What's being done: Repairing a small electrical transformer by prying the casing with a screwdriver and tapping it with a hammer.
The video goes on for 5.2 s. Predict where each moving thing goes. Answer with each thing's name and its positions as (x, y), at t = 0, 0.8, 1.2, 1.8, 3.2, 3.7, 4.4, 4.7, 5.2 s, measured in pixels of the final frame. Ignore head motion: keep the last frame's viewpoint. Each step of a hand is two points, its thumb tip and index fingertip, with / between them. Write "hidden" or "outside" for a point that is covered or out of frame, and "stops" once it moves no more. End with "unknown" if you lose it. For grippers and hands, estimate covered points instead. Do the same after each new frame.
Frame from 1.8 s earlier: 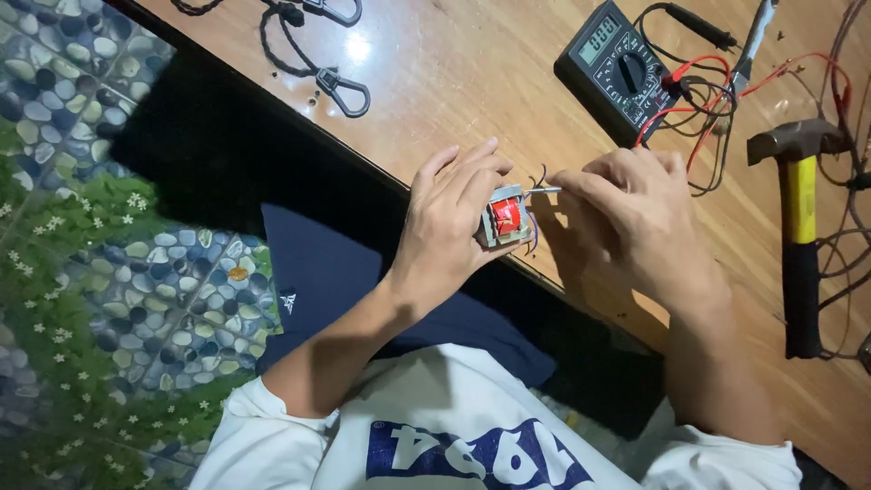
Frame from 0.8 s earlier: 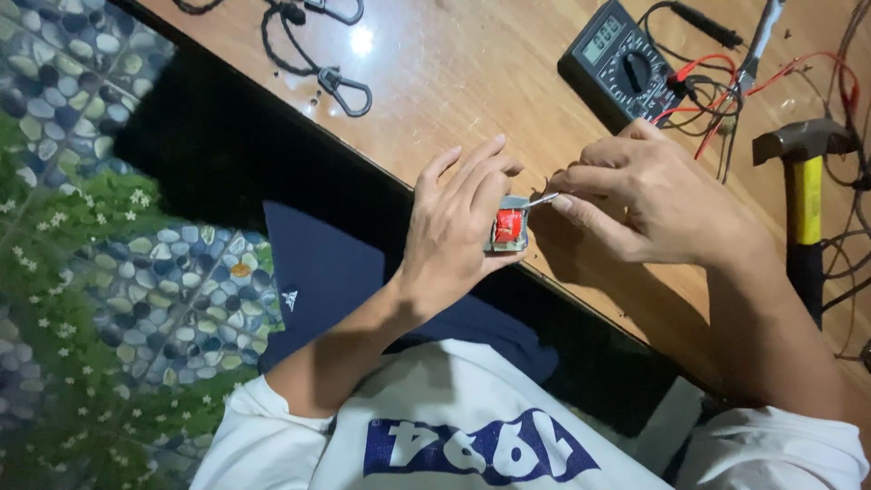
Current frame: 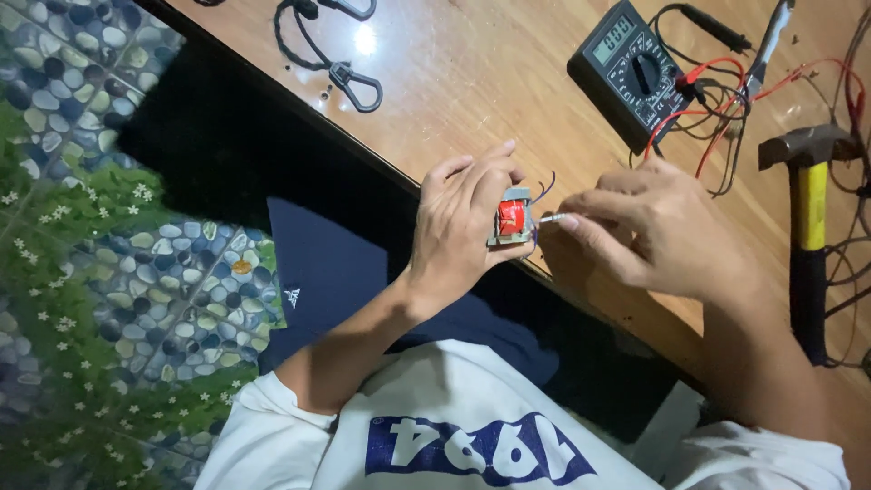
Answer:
small transformer with red coil and blue wires: (512, 218) (505, 218) (506, 221) (504, 220) (502, 216) (498, 219) (489, 213) stops
small screwdriver: (553, 219) (546, 230) (547, 227) (547, 233) (541, 238) (531, 245) stops
left hand: (526, 244)/(518, 178) (528, 242)/(514, 183) (531, 242)/(515, 187) (530, 241)/(514, 186) (517, 244)/(511, 181) (521, 245)/(506, 187) (533, 242)/(489, 190) stops
right hand: (569, 220)/(571, 217) (563, 238)/(555, 231) (563, 235)/(558, 226) (563, 240)/(555, 232) (556, 243)/(549, 238) (538, 258)/(530, 249) (530, 243)/(524, 236) (529, 242)/(521, 235) (538, 243)/(527, 244)

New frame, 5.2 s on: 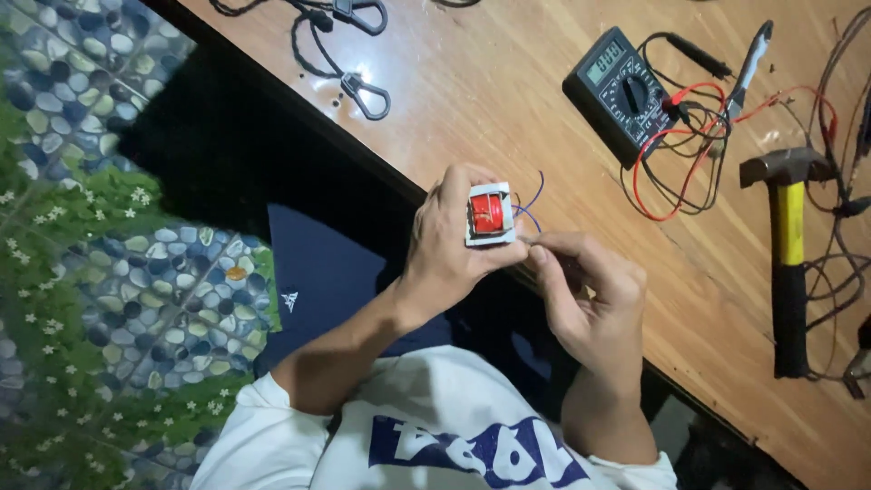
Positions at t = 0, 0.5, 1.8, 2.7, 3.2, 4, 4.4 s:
small transformer with red coil and blue wires: (489, 215) (502, 233) (478, 243) (508, 241) (544, 223) stops
small screwdriver: (528, 242) (529, 247) hidden hidden hidden (582, 212) (567, 208)
left hand: (533, 236)/(494, 193) (545, 255)/(499, 205) (461, 250)/(487, 202) (486, 174)/(564, 187) (518, 151)/(560, 170) (540, 233)/(542, 181) (551, 234)/(539, 180)
right hand: (539, 245)/(528, 246) (536, 248)/(532, 249) (508, 252)/(499, 243) (496, 278)/(524, 217) (535, 242)/(566, 208) (571, 237)/(574, 204) (596, 231)/(573, 214)

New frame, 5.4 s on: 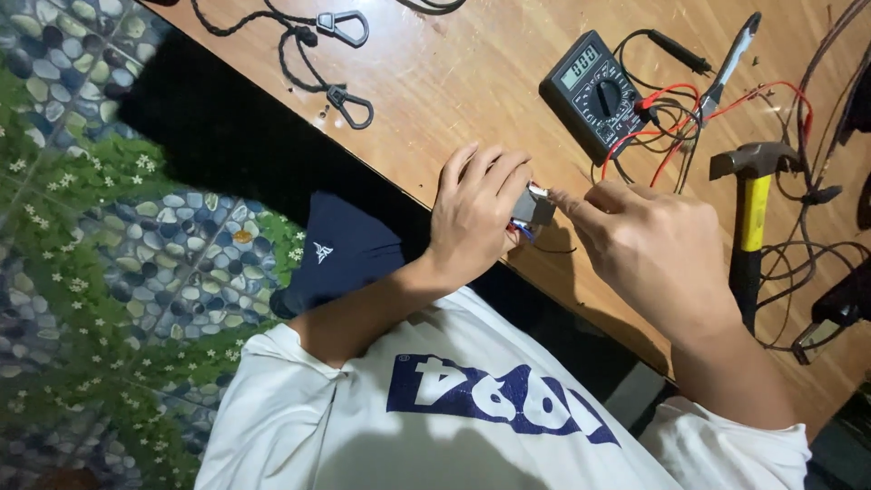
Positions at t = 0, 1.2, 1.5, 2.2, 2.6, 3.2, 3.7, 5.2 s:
small screwdriver: (543, 193) (544, 196) (544, 197) (549, 201) (540, 202) (554, 218) (569, 217) (555, 216)
left hand: (526, 212)/(530, 170) (526, 201)/(529, 163) (525, 211)/(530, 164) (521, 205)/(536, 146) (541, 199)/(532, 150) (536, 228)/(537, 148) (538, 231)/(538, 149) (552, 235)/(531, 162)
right hand: (588, 205)/(561, 188) (555, 253)/(552, 199) (599, 219)/(568, 195) (588, 229)/(571, 190) (549, 245)/(554, 202) (598, 246)/(574, 221) (616, 248)/(593, 217) (576, 238)/(562, 225)

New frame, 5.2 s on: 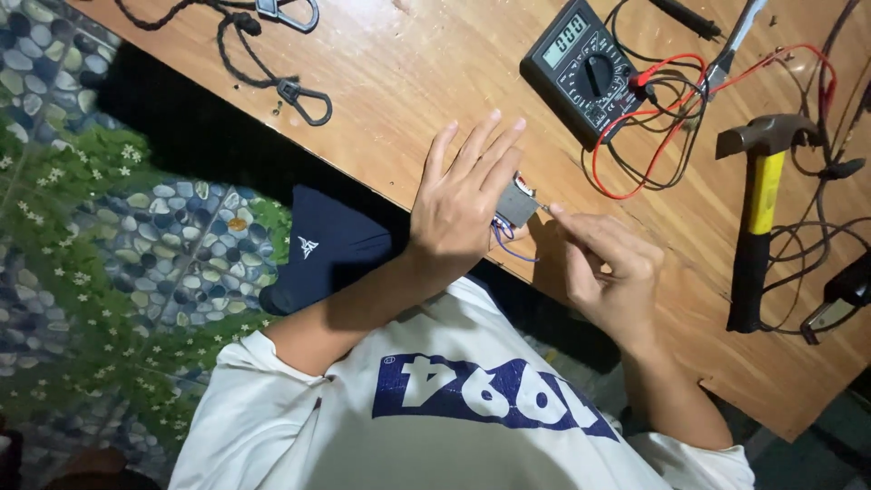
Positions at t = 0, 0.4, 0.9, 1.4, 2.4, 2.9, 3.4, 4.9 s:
small screwdriver: (546, 208) (542, 210) (545, 201) (561, 193) (540, 198) (538, 203) (541, 201) (555, 211)
left hand: (544, 227)/(518, 149) (540, 241)/(519, 149) (507, 192)/(515, 172) (507, 191)/(517, 168) (532, 217)/(522, 178) (518, 203)/(520, 168) (511, 199)/(520, 170) (535, 225)/(515, 167)
right hand: (570, 230)/(552, 218) (569, 248)/(551, 218) (584, 229)/(566, 200) (610, 195)/(577, 183) (586, 225)/(559, 204) (587, 231)/(560, 208) (581, 232)/(555, 197) (560, 220)/(548, 206)

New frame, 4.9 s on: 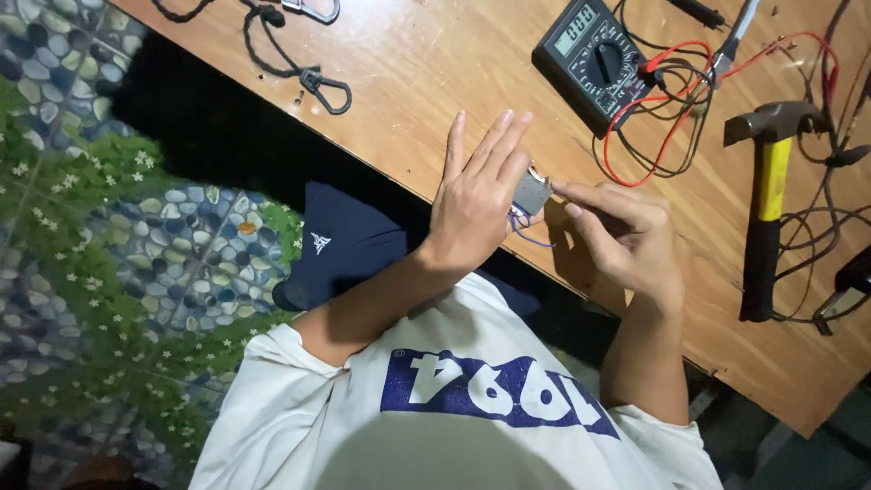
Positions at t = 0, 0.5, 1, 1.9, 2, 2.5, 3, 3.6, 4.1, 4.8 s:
small screwdriver: (563, 199) (578, 202) (568, 194) (559, 212) (562, 212) (581, 185) (575, 179) (579, 178) stops
left hand: (543, 215)/(524, 156) (541, 214)/(527, 147) (539, 213)/(524, 145) (530, 187)/(523, 145) (528, 181)/(527, 145) (549, 216)/(516, 131) (547, 192)/(516, 128) (541, 195)/(516, 127) (549, 205)/(515, 125) (549, 206)/(518, 130)
right hand: (569, 207)/(557, 193) (542, 205)/(546, 193) (576, 199)/(578, 201) (552, 209)/(551, 194) (558, 206)/(552, 196) (551, 189)/(553, 194) (537, 186)/(549, 192) (548, 187)/(557, 193) stops

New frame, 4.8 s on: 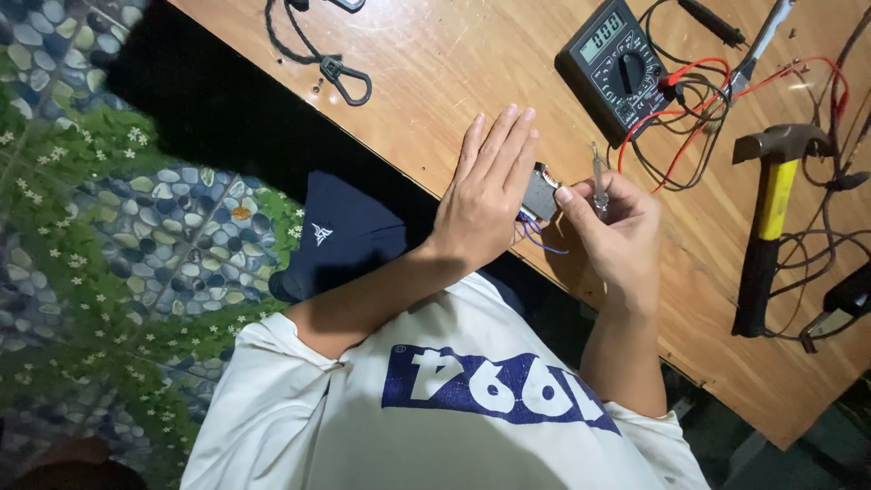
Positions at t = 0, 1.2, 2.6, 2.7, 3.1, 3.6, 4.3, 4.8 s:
small screwdriver: (599, 186) (585, 203) (568, 206) (565, 202) (573, 196) (570, 193) (559, 200) (552, 189)
left hand: (561, 210)/(537, 130) (548, 202)/(539, 148) (543, 171)/(538, 167) (531, 169)/(528, 167) (537, 176)/(536, 164) (537, 172)/(536, 164) (534, 177)/(534, 165) (539, 180)/(533, 166)
right hand: (556, 192)/(569, 197) (607, 225)/(599, 204) (584, 246)/(577, 211) (596, 226)/(577, 199) (603, 217)/(591, 193) (598, 206)/(590, 191) (574, 237)/(580, 196) (564, 236)/(562, 191)

